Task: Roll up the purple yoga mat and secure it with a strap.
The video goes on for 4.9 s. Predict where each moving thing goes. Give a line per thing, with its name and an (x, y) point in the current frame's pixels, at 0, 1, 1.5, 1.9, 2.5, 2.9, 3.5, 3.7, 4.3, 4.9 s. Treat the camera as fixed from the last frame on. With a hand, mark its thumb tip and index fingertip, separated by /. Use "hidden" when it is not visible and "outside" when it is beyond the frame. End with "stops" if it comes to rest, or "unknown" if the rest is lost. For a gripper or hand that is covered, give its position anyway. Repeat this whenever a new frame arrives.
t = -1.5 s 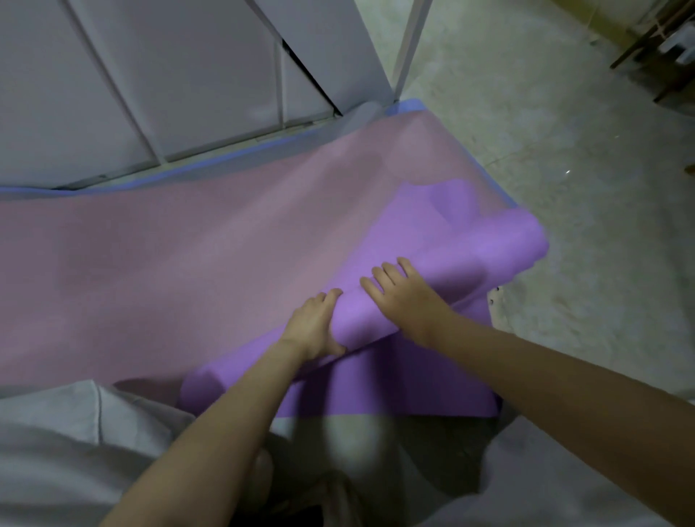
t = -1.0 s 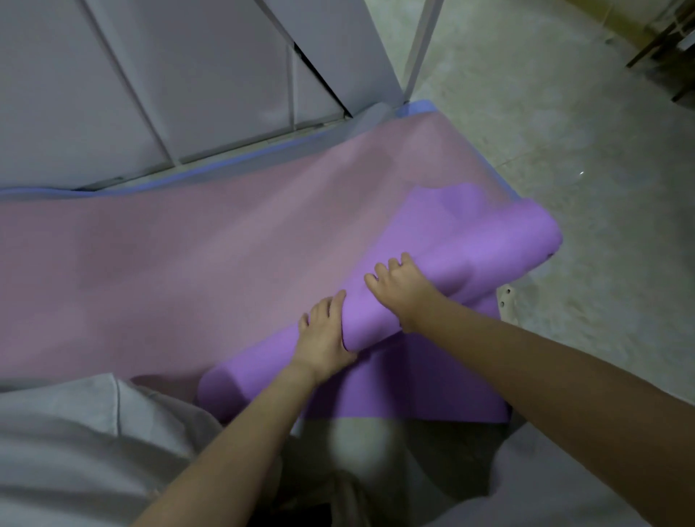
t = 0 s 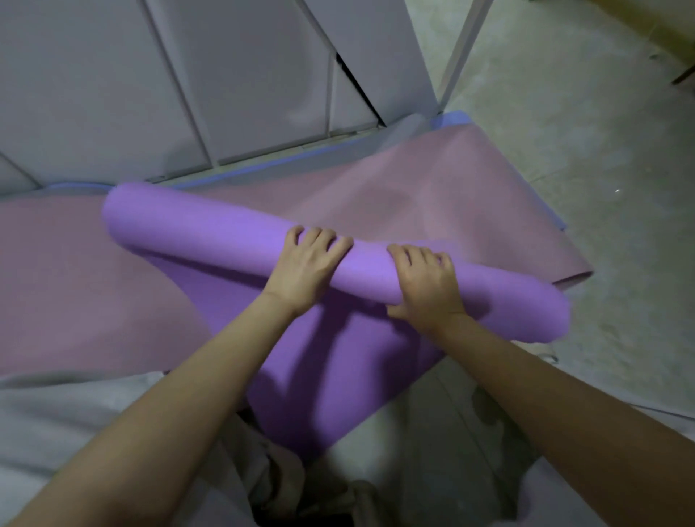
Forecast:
purple yoga mat: (347, 272) (355, 336) (351, 340) (341, 310) (315, 265) (354, 302) (360, 316) (370, 325) (355, 309) (364, 317)
left hand: (312, 287)/(340, 242) (333, 295)/(327, 266) (336, 307)/(320, 283) (332, 272)/(323, 257) (295, 228)/(290, 206) (329, 294)/(330, 280) (339, 377)/(354, 313) (337, 388)/(358, 317) (343, 335)/(365, 278) (341, 368)/(356, 300)
right hand: (396, 333)/(398, 269) (415, 346)/(395, 312) (408, 358)/(390, 318) (415, 356)/(400, 312) (399, 324)/(387, 269) (417, 365)/(402, 302) (393, 354)/(390, 305) (393, 360)/(391, 314) (408, 375)/(405, 303) (379, 346)/(392, 297)

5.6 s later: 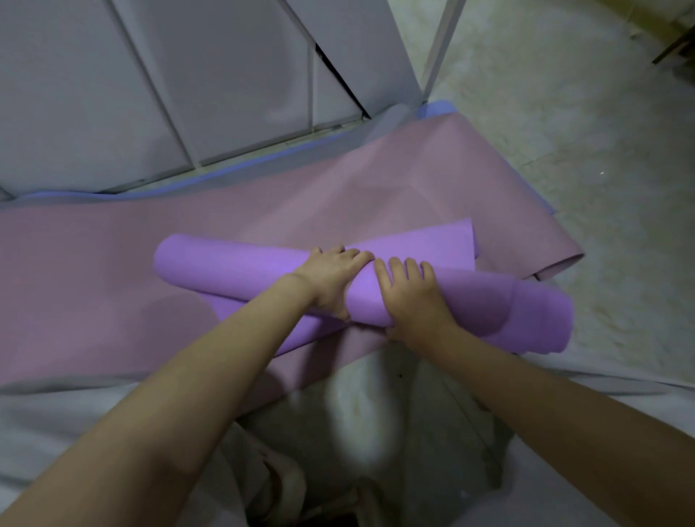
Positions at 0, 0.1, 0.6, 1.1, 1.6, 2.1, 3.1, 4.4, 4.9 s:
purple yoga mat: (364, 293) (366, 296) (376, 311) (390, 308) (391, 300) (399, 313) (415, 305) (436, 347) (436, 349)
left hand: (354, 313)/(372, 253) (355, 317)/(373, 256) (351, 351)/(359, 278) (360, 337)/(376, 277) (362, 322)/(377, 265) (370, 356)/(369, 282) (391, 328)/(399, 262) (403, 365)/(416, 292) (396, 351)/(409, 285)
right hand: (399, 355)/(397, 283) (401, 360)/(399, 292) (389, 338)/(402, 281) (400, 333)/(415, 283) (403, 322)/(403, 264) (409, 336)/(420, 281) (433, 322)/(425, 263) (460, 359)/(451, 295) (450, 347)/(448, 286)

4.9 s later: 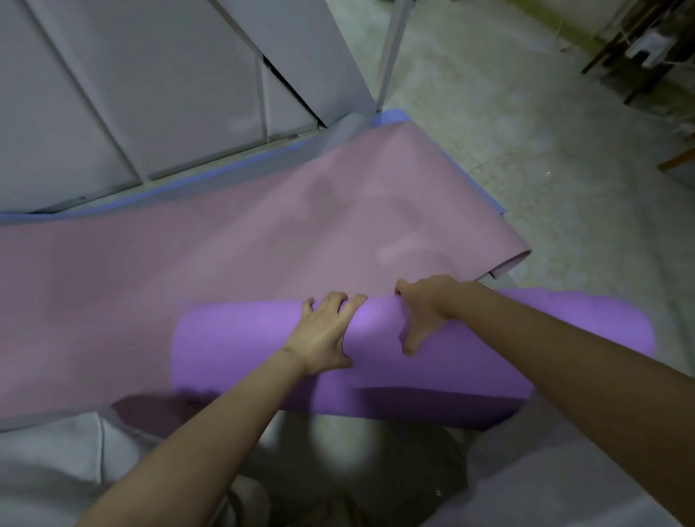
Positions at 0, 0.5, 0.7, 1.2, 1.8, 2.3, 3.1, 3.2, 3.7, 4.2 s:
purple yoga mat: (391, 353) (315, 254) (275, 223) (271, 336) (259, 350) (256, 330) (268, 309) (270, 311) (268, 311) (274, 316)
left hand: (353, 359)/(362, 292) (270, 280)/(292, 213) (224, 254)/(250, 192) (248, 372)/(270, 316) (261, 314)/(257, 284) (243, 275)/(247, 272) (244, 269)/(253, 255) (233, 270)/(240, 258) (218, 274)/(220, 239) (272, 303)/(273, 291)
right hand: (402, 351)/(399, 291) (346, 276)/(347, 210) (313, 254)/(310, 183) (316, 357)/(308, 310) (317, 368)/(308, 323) (323, 349)/(314, 306) (339, 333)/(323, 291) (349, 346)/(328, 301) (335, 317)/(328, 302) (333, 329)/(321, 293)

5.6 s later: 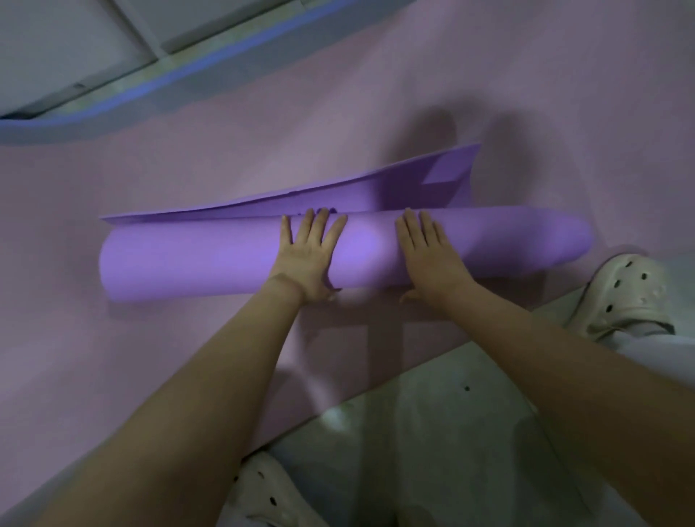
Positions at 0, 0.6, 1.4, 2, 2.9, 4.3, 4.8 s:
purple yoga mat: (350, 250) (349, 296) (360, 294) (363, 284) (462, 232) hidden hidden
left hand: (338, 290)/(338, 210) (335, 325)/(354, 249) (351, 338)/(367, 254) (390, 244)/(377, 231) (447, 189)/(413, 176) unknown
right hand: (399, 293)/(405, 213) (427, 331)/(408, 257) (438, 295)/(439, 272) (447, 265)/(426, 288) (546, 199)/(516, 197) unknown

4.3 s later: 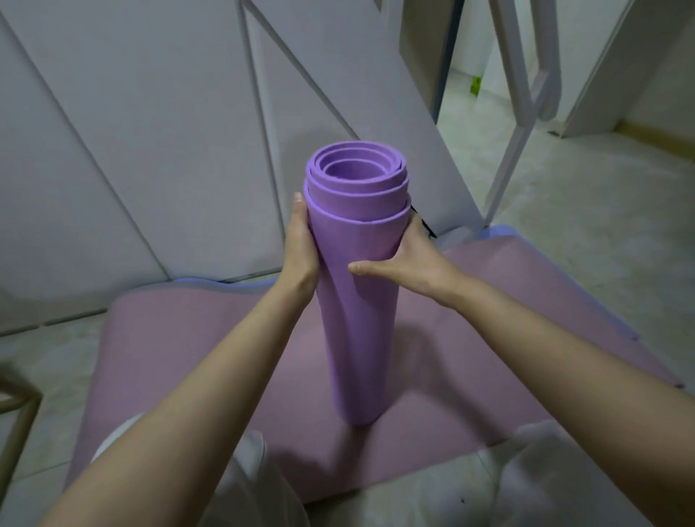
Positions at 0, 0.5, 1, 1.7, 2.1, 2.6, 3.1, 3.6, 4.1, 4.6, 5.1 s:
purple yoga mat: (357, 288) (358, 312) (359, 325) (367, 336) (374, 342) (373, 342) (375, 355) (327, 321) (151, 334) (80, 378) (41, 443)
left hand: (304, 195)/(341, 193) (296, 201)/(343, 212) (337, 205)/(332, 200) (331, 234)/(334, 228) (358, 243)/(339, 208) (351, 251)/(336, 220) (355, 256)/(354, 235) (290, 220)/(272, 199) (67, 241)/(47, 219) outside outside
right hand: (340, 269)/(386, 205) (374, 182)/(365, 208) (380, 216)/(382, 212) (402, 227)/(379, 175) (381, 251)/(386, 185) (401, 250)/(388, 222) (399, 256)/(390, 222) (356, 226)/(353, 204) (129, 218)/(132, 199) (29, 389)/(23, 337) outside

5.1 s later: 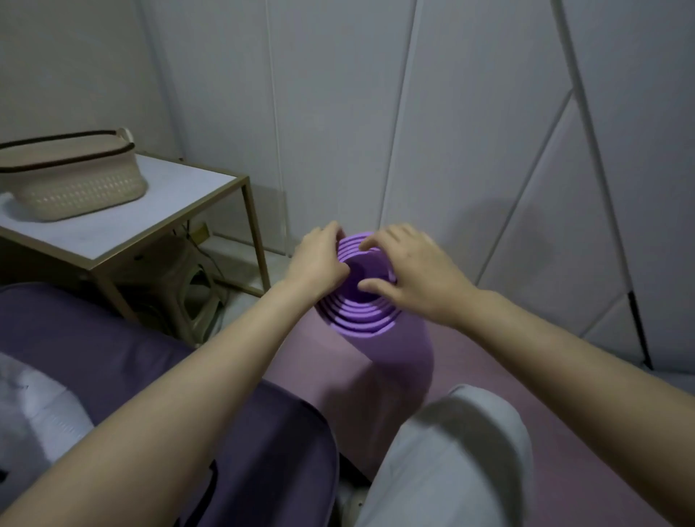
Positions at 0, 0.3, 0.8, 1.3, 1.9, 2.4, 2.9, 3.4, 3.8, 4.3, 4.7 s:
purple yoga mat: (382, 328) (396, 352) (339, 389) (320, 412) (348, 390) (410, 364) (449, 357) (463, 356) (466, 357) (479, 363) (467, 363)
black elastic strap loop: hidden hidden (203, 464) (192, 498) (216, 363) (357, 327) (432, 320) (459, 314) (487, 285) (505, 279) (497, 278)
left hand: (344, 264)/(342, 243) (367, 274)/(383, 257) (270, 319)/(276, 302) (194, 435)/(202, 428) (204, 294)/(219, 299) (351, 268)/(348, 281) (431, 275)/(426, 250) (450, 274)/(452, 252) (465, 274)/(454, 256) (487, 280)/(470, 265) (475, 252)/(463, 260)
right hand: (356, 282)/(364, 246) (385, 277)/(389, 253) (316, 315)/(316, 301) (304, 346)/(301, 332) (332, 320)/(329, 303) (416, 286)/(413, 260) (457, 273)/(467, 257) (471, 297)/(496, 272) (530, 267)/(511, 266) (538, 256)/(531, 282) (521, 272)/(509, 284)

